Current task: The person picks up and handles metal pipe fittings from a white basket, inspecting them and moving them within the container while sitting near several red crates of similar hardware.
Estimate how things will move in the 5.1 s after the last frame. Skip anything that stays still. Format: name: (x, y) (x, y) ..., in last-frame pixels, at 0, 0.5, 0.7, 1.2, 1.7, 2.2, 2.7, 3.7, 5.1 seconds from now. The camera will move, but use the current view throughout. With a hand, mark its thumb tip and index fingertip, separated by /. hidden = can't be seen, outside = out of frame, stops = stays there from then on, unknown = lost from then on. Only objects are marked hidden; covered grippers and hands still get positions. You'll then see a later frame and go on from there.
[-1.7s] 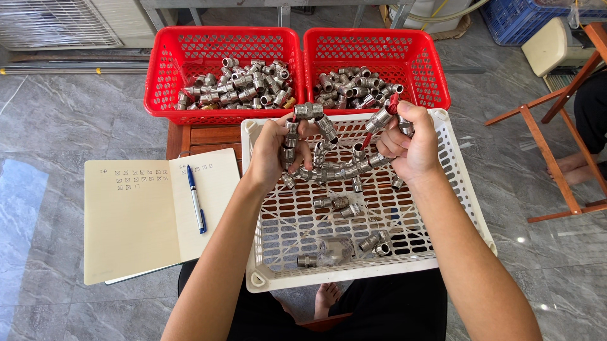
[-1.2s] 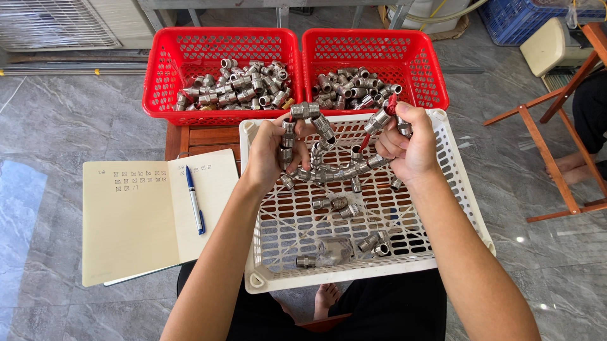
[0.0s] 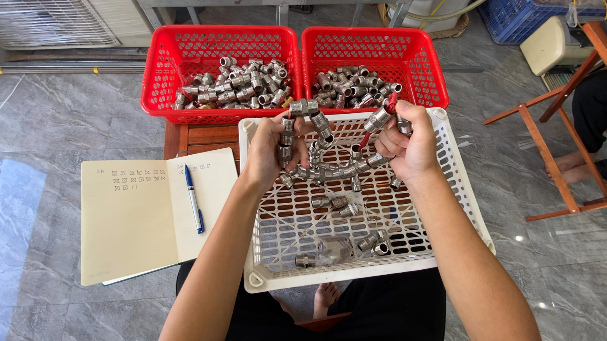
left hand: (280, 125)/(298, 128) (280, 125)/(297, 127) (278, 123)/(296, 124) (277, 125)/(292, 125) (274, 126)/(289, 126) (271, 124)/(288, 124) (265, 121)/(283, 120) (263, 120)/(282, 117) (254, 111)/(273, 109)

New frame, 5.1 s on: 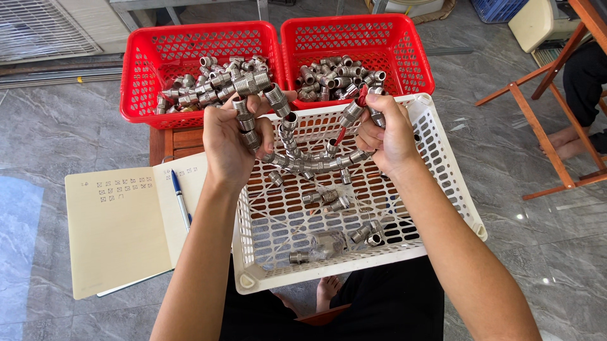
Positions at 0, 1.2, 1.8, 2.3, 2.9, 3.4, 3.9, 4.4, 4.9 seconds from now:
metal pipe fittings strung on a red cord: (311, 163) (310, 164) (310, 167) (316, 166) (289, 158) (277, 164) (277, 162) (283, 173) (296, 191)
left hand: (229, 111)/(249, 107) (227, 111)/(247, 109) (236, 109)/(255, 107) (267, 114)/(279, 116) (289, 106)/(261, 111) (284, 121)/(262, 108) (291, 123)/(260, 102) (307, 146)/(279, 126) (300, 181)/(292, 168)
right hand: (367, 97)/(361, 118) (362, 98)/(354, 120) (359, 97)/(351, 121) (361, 83)/(352, 112) (324, 58)/(319, 95) (334, 115)/(304, 125) (319, 157)/(301, 139) (310, 174)/(300, 145) (333, 185)/(323, 163)

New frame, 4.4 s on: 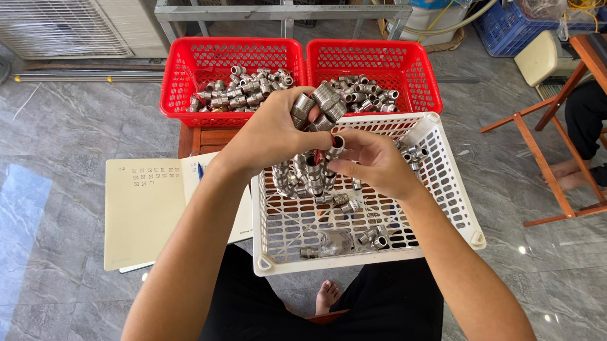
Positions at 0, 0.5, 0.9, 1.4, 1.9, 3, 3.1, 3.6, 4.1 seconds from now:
metal pipe fittings strung on a red cord: (311, 165) (317, 185) (323, 191) (331, 181) (342, 156) (352, 164) (352, 167) (344, 170) (336, 172)
left hand: (336, 141)/(314, 123) (323, 176)/(315, 165) (328, 172)/(303, 172) (330, 159)/(312, 159) (332, 131)/(326, 134) (335, 162)/(334, 149) (336, 161)/(335, 148) (304, 163)/(310, 152) (290, 185)/(294, 172)
right hand: (332, 169)/(325, 144) (350, 183)/(342, 163) (357, 168)/(345, 152) (373, 128)/(363, 114) (383, 112)/(380, 96) (359, 154)/(362, 135) (360, 162)/(364, 145) (363, 164)/(367, 156) (349, 161)/(349, 155)

